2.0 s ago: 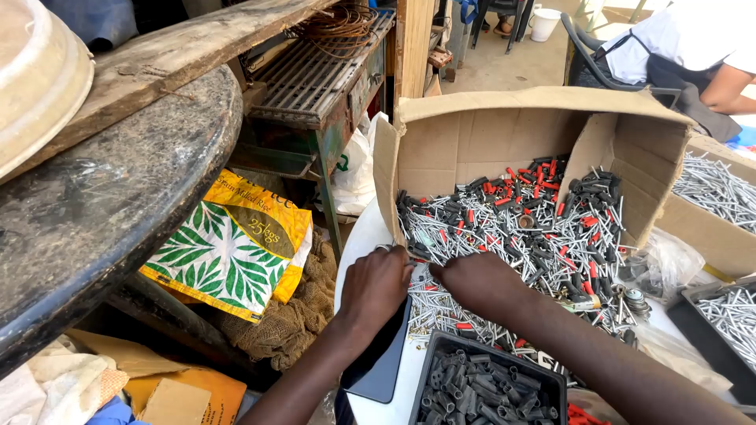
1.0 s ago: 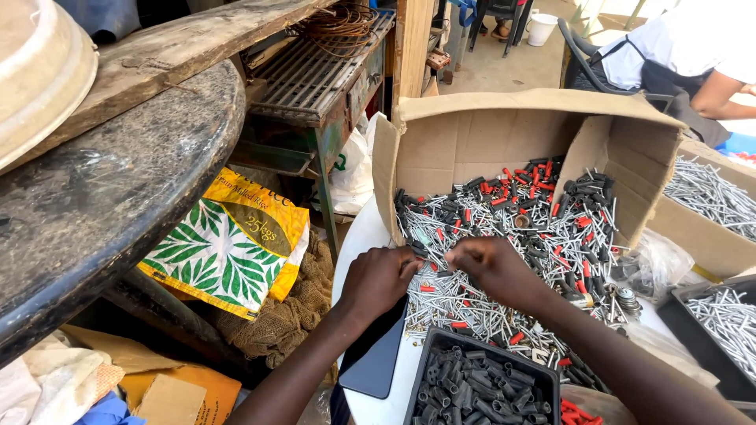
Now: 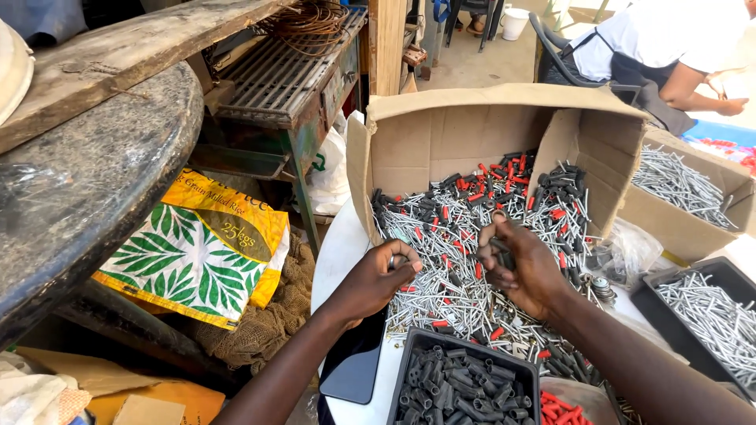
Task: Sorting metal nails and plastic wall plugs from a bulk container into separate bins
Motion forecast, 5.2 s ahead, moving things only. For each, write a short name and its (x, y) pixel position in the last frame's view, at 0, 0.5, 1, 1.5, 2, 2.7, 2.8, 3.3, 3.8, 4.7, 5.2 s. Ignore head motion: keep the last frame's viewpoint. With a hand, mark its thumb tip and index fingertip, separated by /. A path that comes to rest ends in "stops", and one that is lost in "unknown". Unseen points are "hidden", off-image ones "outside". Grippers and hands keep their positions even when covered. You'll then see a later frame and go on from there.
handful of black wall plugs: (396, 262) (404, 266) (417, 271) (429, 276) (391, 272) (391, 278) (398, 280) hidden hidden hidden (427, 205)
handful of black wall plugs: (501, 251) (501, 257) (500, 263) (499, 263) (519, 255) (546, 244) (529, 249) (532, 237) (535, 224) (470, 210) (514, 210)
left hand: (419, 262)/(419, 264) (433, 266)/(428, 281) (443, 296)/(447, 294) (444, 291)/(446, 283) (407, 249)/(407, 266) (408, 255)/(405, 272) (416, 255)/(412, 272) (464, 212)/(445, 245) (429, 210)/(444, 190) (433, 212)/(428, 194) (430, 200)/(424, 195)
right hand: (499, 219)/(482, 239) (464, 282)/(464, 265) (496, 246)/(487, 244) (482, 246)/(475, 259) (448, 290)/(447, 269) (546, 214)/(522, 231) (517, 233)/(511, 244) (495, 243)/(496, 238) (530, 194)/(521, 213) (458, 215)/(455, 206) (493, 200)/(481, 193)

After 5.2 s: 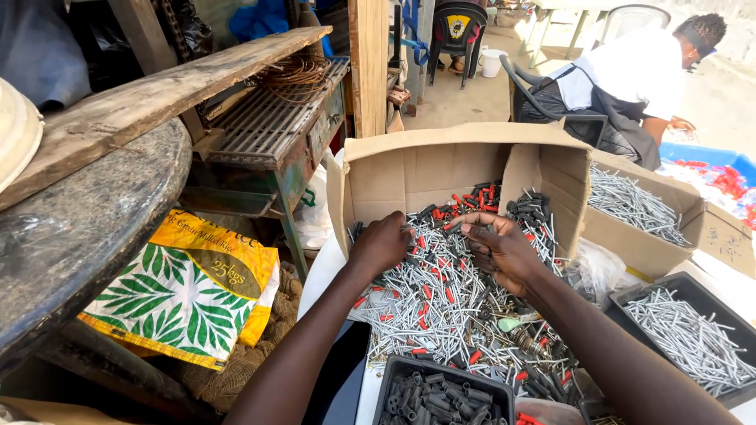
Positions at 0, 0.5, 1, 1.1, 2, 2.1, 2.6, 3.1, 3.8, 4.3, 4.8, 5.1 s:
handful of black wall plugs: (405, 236) (387, 226) (412, 232) (416, 243) (447, 336) (450, 364) (427, 406) hidden hidden hidden hidden hidden
handful of black wall plugs: (482, 237) (488, 227) (491, 263) (492, 274) (499, 354) (469, 372) (465, 416) hidden hidden hidden hidden hidden
handful of black wall plugs: hidden hidden hidden hidden hidden hidden hidden hidden hidden (341, 299) (361, 306) (355, 322)
left hand: (408, 231)/(403, 227) (390, 193)/(396, 216) (419, 229)/(419, 232) (416, 241)/(418, 236) (459, 346)/(447, 351) (449, 372)/(436, 367) (396, 410)/(436, 388) (422, 418)/(420, 421) (376, 284)/(384, 273) (338, 281)/(346, 282) (351, 280)/(366, 283) (352, 295)/(359, 301)
right hand: (462, 229)/(451, 223) (486, 201)/(474, 214) (455, 228)/(453, 223) (468, 238)/(457, 219) (496, 365)/(497, 370) (471, 387)/(478, 385) (485, 422)/(459, 397) outside outside/(497, 418) (380, 287)/(373, 270) (370, 242)/(370, 239) (365, 258)/(349, 231)

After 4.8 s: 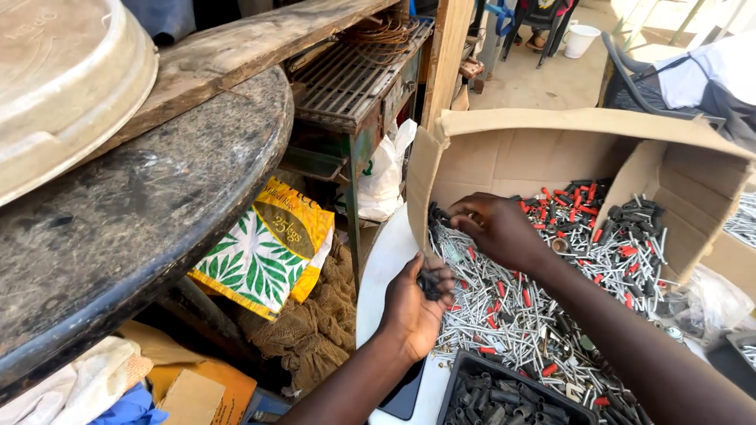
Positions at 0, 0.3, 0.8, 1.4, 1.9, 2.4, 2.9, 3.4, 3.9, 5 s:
handful of black wall plugs: (430, 284) (422, 300) (420, 309) (431, 303) (429, 306) (430, 308) (435, 297) (435, 289) hidden (430, 290)
left hand: (422, 256)/(438, 262) (421, 272)/(429, 279) (422, 284)/(427, 289) (428, 282)/(434, 284) (423, 284)/(432, 284) (423, 285)/(431, 286) (427, 273)/(439, 274) (416, 265)/(439, 269) (449, 289)/(458, 264) (428, 257)/(441, 269)
right hand: (451, 220)/(449, 217) (436, 235)/(422, 204) (437, 240)/(433, 226) (436, 243)/(423, 229) (435, 242)/(421, 224) (431, 237)/(425, 223) (448, 197)/(470, 213) (447, 266)/(432, 248) (475, 270)/(479, 263) (489, 204)/(474, 213)

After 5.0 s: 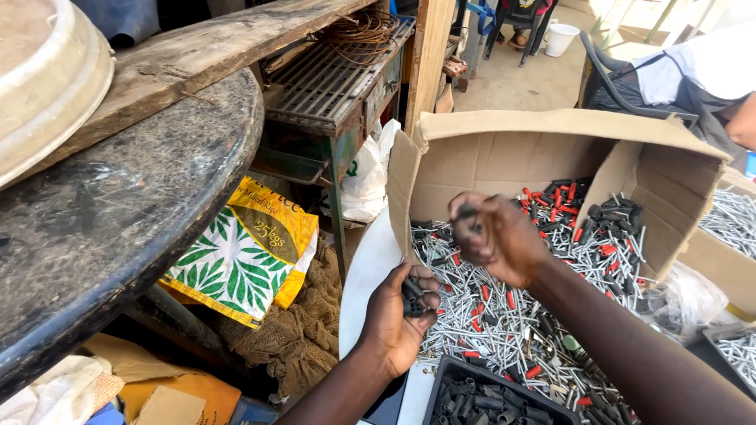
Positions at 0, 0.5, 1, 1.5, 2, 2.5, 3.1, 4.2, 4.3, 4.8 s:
handful of black wall plugs: (413, 296) (401, 316) (396, 319) (410, 312) (423, 305) (437, 299) (420, 297) (490, 333) (493, 366) (482, 407)
small bunch of black wall plugs: (470, 224) (468, 231) (473, 228) (445, 228) (496, 210) (481, 208) (487, 211) (537, 339) (534, 373) outside
left hand: (411, 262)/(424, 275) (410, 278)/(405, 299) (406, 284)/(403, 305) (418, 268)/(397, 306) (434, 274)/(436, 262) (449, 278)/(447, 285) (421, 263)/(435, 282) (517, 344)/(488, 350) (520, 381)/(490, 368) (464, 375)/(477, 377)
right hand: (471, 209)/(456, 218) (457, 244)/(459, 241) (455, 247)/(463, 243) (441, 237)/(450, 235) (496, 198)/(489, 198) (472, 213)/(474, 209) (484, 220)/(492, 214) (527, 355)/(531, 365) (519, 388)/(535, 386) outside

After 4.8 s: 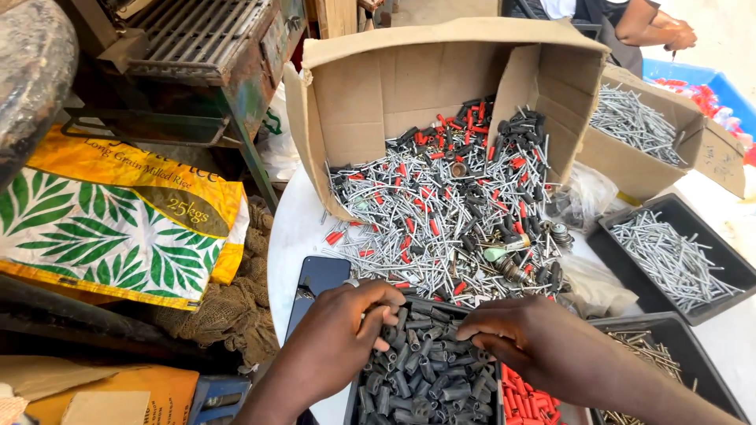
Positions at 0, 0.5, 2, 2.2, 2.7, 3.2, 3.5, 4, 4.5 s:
large open cardboard box of mixed nails and plugs: (448, 124) (448, 124) (448, 124) (448, 124) (448, 117) (454, 126) (455, 129) (454, 139) (454, 132)
left hand: (386, 310)/(402, 308) (341, 335)/(352, 309) (329, 313)/(345, 293) (387, 329)/(393, 308) (385, 272)/(395, 243) (387, 183)/(384, 124) (374, 163)/(400, 108) (374, 151)/(396, 112) (379, 142)/(387, 104)
right hand: (473, 338)/(457, 339) (477, 357)/(469, 337) (524, 373)/(527, 360) (531, 365)/(533, 355) (514, 97)/(536, 12) (527, 116)/(508, 64) (535, 132)/(517, 91) (572, 85)/(545, 80) (498, 46)/(495, 37)

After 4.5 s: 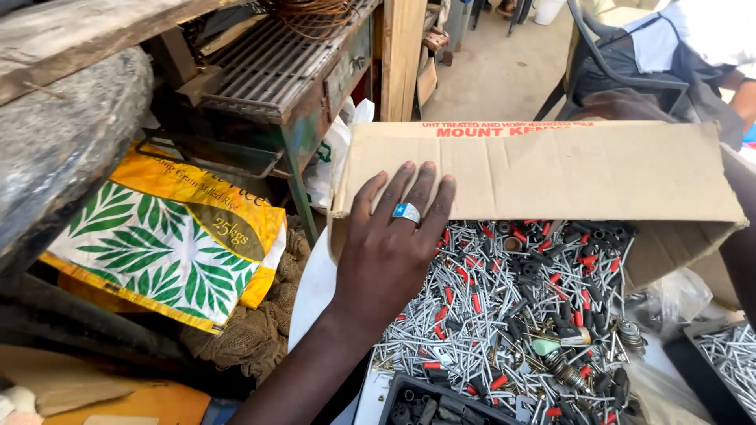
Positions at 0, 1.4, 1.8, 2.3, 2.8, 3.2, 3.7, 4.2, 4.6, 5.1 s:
large open cardboard box of mixed nails and plugs: (520, 213) (502, 209) (502, 203) (499, 206) (497, 205) (493, 197) (498, 207) stops
left hand: (434, 217)/(449, 179) (418, 211)/(458, 180) (406, 226)/(452, 179) (411, 213)/(454, 180) (412, 211)/(454, 177) (402, 202)/(451, 159) (427, 177)/(453, 130) (416, 336)/(429, 317) (418, 358)/(434, 338) (441, 332)/(453, 318)
right hand: (575, 111)/(572, 100) (718, 217)/(728, 172) (722, 195)/(739, 175) (751, 204)/(749, 180) (675, 201)/(690, 146) (683, 182)/(690, 150) outside (545, 372)/(536, 355) (513, 400)/(511, 362) (499, 343)/(508, 323)

